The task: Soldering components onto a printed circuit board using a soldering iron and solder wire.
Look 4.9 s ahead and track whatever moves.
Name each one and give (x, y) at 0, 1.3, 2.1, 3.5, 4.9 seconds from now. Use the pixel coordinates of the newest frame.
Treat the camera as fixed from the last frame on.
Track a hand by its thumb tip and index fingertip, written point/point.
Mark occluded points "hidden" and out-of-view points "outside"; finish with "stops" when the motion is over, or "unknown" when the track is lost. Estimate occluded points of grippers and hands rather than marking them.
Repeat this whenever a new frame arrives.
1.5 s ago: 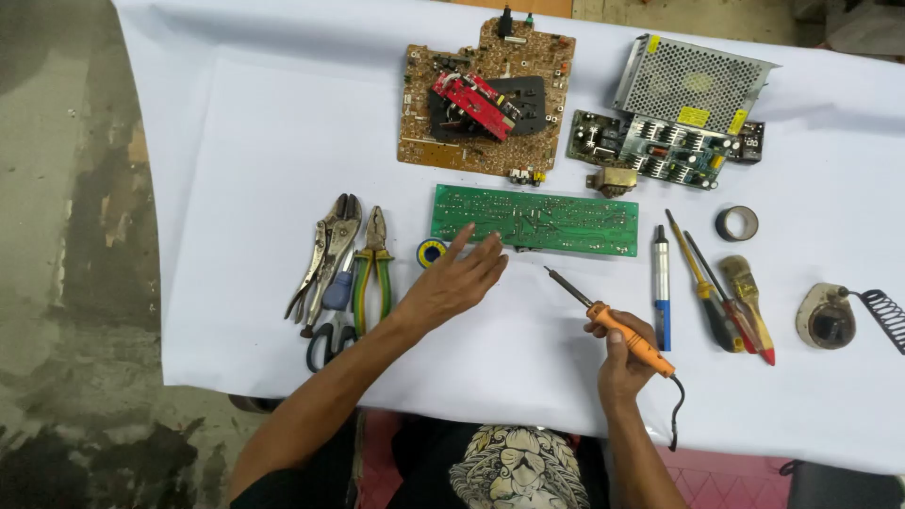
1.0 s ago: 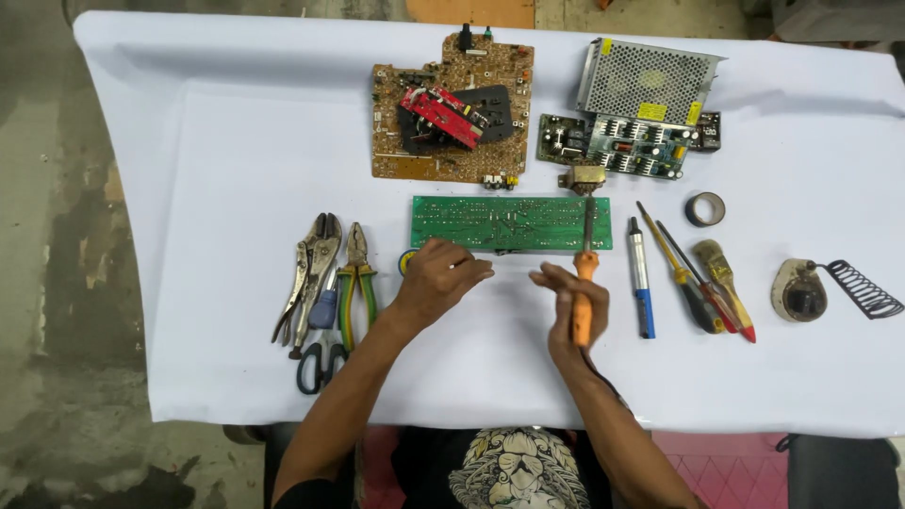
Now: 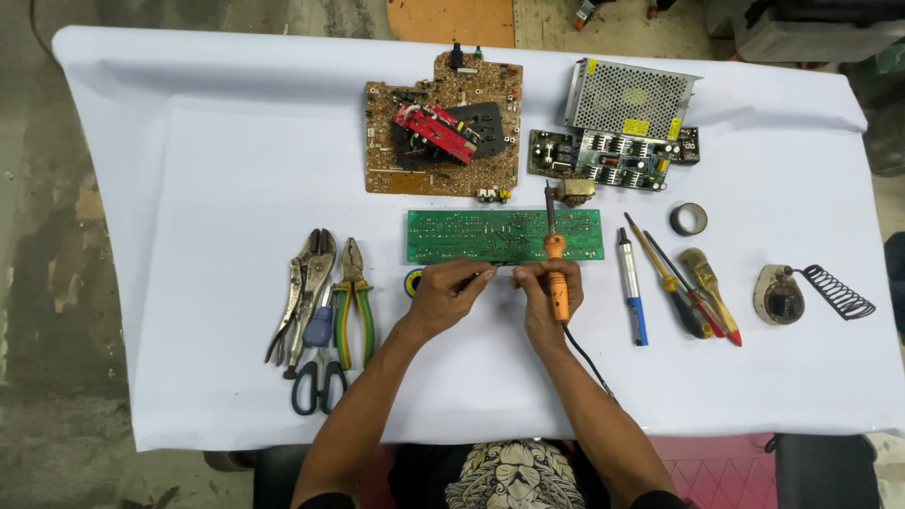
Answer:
orange soldering iron: (556, 262) (582, 246) (521, 248) (545, 208) (548, 254)
blue and yellow spool of solder wire: (416, 284) (382, 258) (395, 260) (388, 239) (388, 238)
left hand: (490, 273)/(495, 270) (455, 245)/(457, 241) (480, 266)/(478, 268) (454, 221)/(456, 212) (470, 228)/(468, 221)
right hand: (516, 265)/(543, 264) (557, 255)/(564, 245) (493, 249)/(502, 245) (545, 200)/(532, 197) (544, 257)/(539, 239)

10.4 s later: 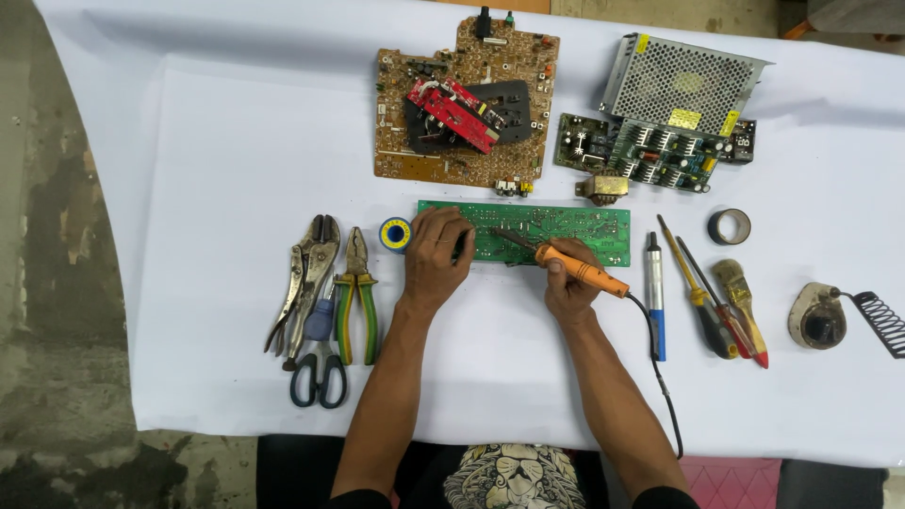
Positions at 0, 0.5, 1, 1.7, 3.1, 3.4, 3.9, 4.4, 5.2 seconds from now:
orange soldering iron: (559, 259) (559, 259) (555, 258) (560, 256) (560, 258) (558, 257) (559, 256) (583, 254) (550, 243)
right hand: (555, 259)/(553, 241) (554, 260)/(552, 244) (549, 257)/(547, 241) (552, 254)/(562, 246) (560, 256)/(564, 249) (556, 254)/(560, 248) (558, 254)/(562, 246) (588, 250)/(582, 241) (548, 239)/(552, 231)

